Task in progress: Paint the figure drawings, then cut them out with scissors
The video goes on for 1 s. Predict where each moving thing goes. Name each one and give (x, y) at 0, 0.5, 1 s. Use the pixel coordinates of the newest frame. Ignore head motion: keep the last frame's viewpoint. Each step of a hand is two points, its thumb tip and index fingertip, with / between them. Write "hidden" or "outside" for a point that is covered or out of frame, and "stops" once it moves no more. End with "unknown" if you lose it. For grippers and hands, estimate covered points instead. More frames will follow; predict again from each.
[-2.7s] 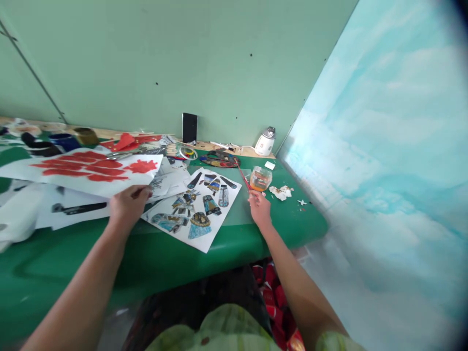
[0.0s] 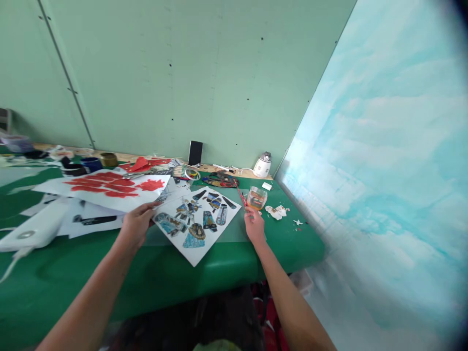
sheet with painted figure drawings: (197, 220) (200, 216) (202, 212)
right hand: (245, 213)/(244, 208) (247, 215)/(246, 206) (262, 208)/(259, 200)

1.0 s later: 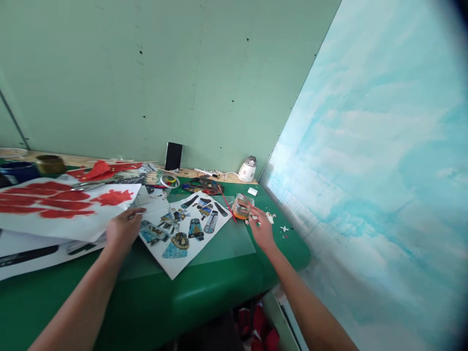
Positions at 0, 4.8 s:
clear jar of orange rinse water: (242, 207) (239, 183)
right hand: (250, 219)/(247, 210) (209, 186)/(212, 182)

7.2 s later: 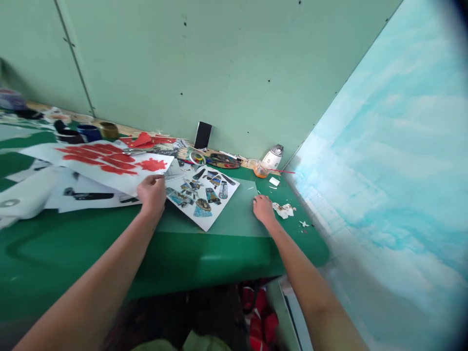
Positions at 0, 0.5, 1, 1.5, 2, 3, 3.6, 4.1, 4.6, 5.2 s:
sheet with painted figure drawings: (203, 194) (205, 198) (207, 194) (214, 192) (212, 185) (208, 187) (210, 196) (211, 189) (214, 188) (215, 186)
left hand: (163, 178)/(163, 178) (171, 183)/(170, 177) (172, 186)/(174, 177) (171, 177)/(187, 178) (192, 176)/(197, 171) (170, 156)/(189, 160) (192, 176)/(201, 176) (194, 176)/(202, 170) (196, 177)/(203, 172) (197, 177)/(203, 174)
right hand: (247, 201)/(249, 196) (230, 207)/(225, 213) (234, 211)/(228, 215) (228, 204)/(232, 200) (228, 200)/(230, 195) (228, 189)/(229, 185) (230, 200)/(228, 190) (235, 189)/(232, 190) (241, 185)/(240, 185) (242, 184)/(241, 184)

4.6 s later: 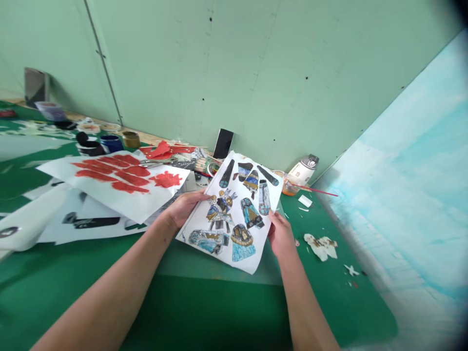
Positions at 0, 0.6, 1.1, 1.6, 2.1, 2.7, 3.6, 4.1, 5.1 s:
right hand: (268, 211)/(266, 209) (269, 210)/(268, 208) (274, 209)/(272, 208) (276, 208)/(273, 207) (274, 208)/(272, 207) (273, 208)/(271, 208) (274, 210)/(275, 212) (273, 211)/(272, 209) (265, 222)/(250, 217)

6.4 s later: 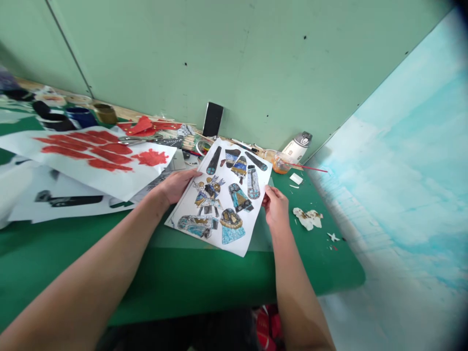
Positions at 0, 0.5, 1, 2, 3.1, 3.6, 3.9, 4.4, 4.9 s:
left hand: (203, 177)/(210, 175) (203, 174)/(210, 177) (203, 180)/(213, 170) (201, 177)/(207, 165) stops
right hand: (265, 185)/(267, 190) (262, 186)/(264, 191) (263, 185)/(263, 191) (263, 186)/(265, 191) (262, 188)/(264, 191) (262, 188)/(264, 191) (262, 188)/(263, 191) (260, 188)/(263, 193) (258, 192)/(260, 193)

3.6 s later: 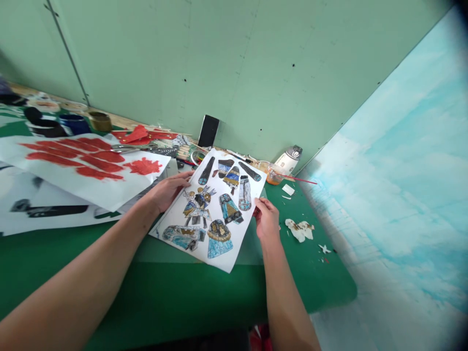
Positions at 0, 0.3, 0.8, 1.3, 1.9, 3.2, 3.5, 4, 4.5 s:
right hand: (255, 199)/(256, 203) (255, 199)/(256, 203) (253, 200)/(256, 204) (251, 204)/(252, 204) (251, 206)/(252, 206) (265, 192)/(268, 195) (265, 193)/(266, 194) (264, 193)/(266, 196) (258, 197)/(258, 193)

